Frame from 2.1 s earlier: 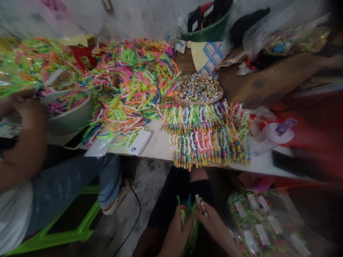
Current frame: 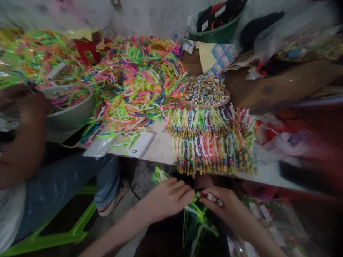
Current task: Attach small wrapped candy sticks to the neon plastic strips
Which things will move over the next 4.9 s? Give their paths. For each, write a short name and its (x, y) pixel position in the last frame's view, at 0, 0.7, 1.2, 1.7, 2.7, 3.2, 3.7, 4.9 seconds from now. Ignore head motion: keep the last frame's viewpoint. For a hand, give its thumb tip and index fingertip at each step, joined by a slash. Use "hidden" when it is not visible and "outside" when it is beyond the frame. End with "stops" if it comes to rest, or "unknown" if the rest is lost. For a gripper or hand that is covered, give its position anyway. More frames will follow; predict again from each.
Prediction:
bunch of neon green plastic strips: (162, 178) (169, 202) hidden hidden (170, 181) (168, 185) (173, 181) (164, 182)
few wrapped candy sticks: (213, 199) (231, 191) (207, 171) (202, 163) (208, 182) (204, 185) (201, 191) (193, 181)
green and white plastic strip: (192, 200) (200, 200) (200, 155) (196, 152) (195, 151) (195, 151) hidden hidden
left hand: (189, 195)/(190, 195) (179, 197)/(177, 200) unknown
right hand: (201, 202)/(197, 200) (226, 198)/(226, 202) (201, 168)/(203, 168) (198, 162)/(199, 160) (200, 182)/(195, 174) (198, 185)/(190, 183) (194, 191)/(196, 198) (190, 184)/(186, 178)

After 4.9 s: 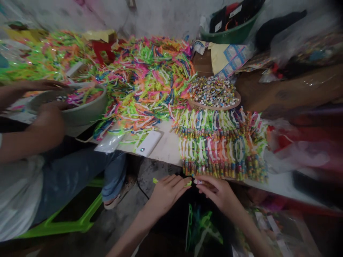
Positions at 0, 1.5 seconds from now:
bunch of neon green plastic strips: (171, 183) (172, 175)
left hand: (189, 187)/(190, 180) (198, 187)/(202, 181)
right hand: (198, 187)/(194, 180) (206, 186)/(203, 189)

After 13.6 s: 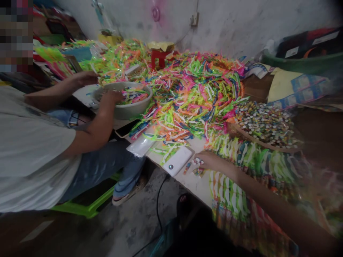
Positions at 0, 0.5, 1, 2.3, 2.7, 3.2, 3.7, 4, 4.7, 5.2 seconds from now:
handful of wrapped candy sticks: (198, 166) (197, 169) (206, 156) outside outside outside (269, 239) (287, 254) outside outside
green and white plastic strip: hidden hidden hidden outside outside outside (260, 216) (268, 223) hidden hidden
right hand: (199, 165)/(196, 161) (199, 170)/(194, 168) (202, 163)/(200, 160) outside outside outside (263, 237)/(263, 228) (278, 250)/(278, 240) outside outside

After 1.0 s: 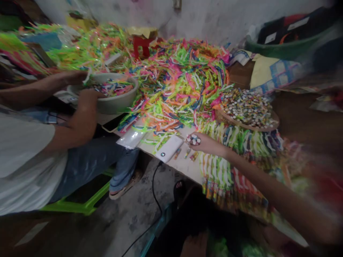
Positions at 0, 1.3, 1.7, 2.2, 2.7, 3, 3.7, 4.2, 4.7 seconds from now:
handful of wrapped candy sticks: (193, 140) outside outside outside (247, 201) (260, 209) outside outside outside
green and white plastic strip: hidden outside (236, 250) (235, 239) (241, 185) (246, 189) hidden hidden hidden
bunch of green and blue plastic strips: (222, 248) (222, 248) (222, 248) (222, 248) (222, 248) outside (221, 250) outside outside
right hand: (190, 147)/(188, 144) outside outside outside (242, 200)/(243, 194) (253, 206)/(254, 200) outside (245, 254)/(246, 253) outside/(245, 256)

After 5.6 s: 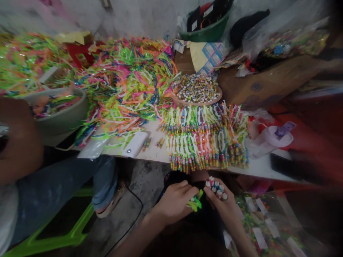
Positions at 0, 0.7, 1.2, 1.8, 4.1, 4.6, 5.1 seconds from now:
handful of wrapped candy sticks: (217, 188) (222, 196) (217, 199) (214, 205) (192, 213) (210, 179) (212, 186)
bunch of green and blue plastic strips: (194, 202) hidden hidden hidden hidden (170, 172) hidden
left hand: (194, 201)/(196, 197) (188, 188)/(193, 181) (188, 189)/(194, 180) (187, 192)/(192, 186) unknown
right hand: (204, 188)/(205, 182) (207, 192)/(208, 187) (210, 195)/(205, 188) (206, 203)/(200, 199) (185, 226)/(187, 220) (198, 179)/(200, 173) (203, 182)/(201, 176)

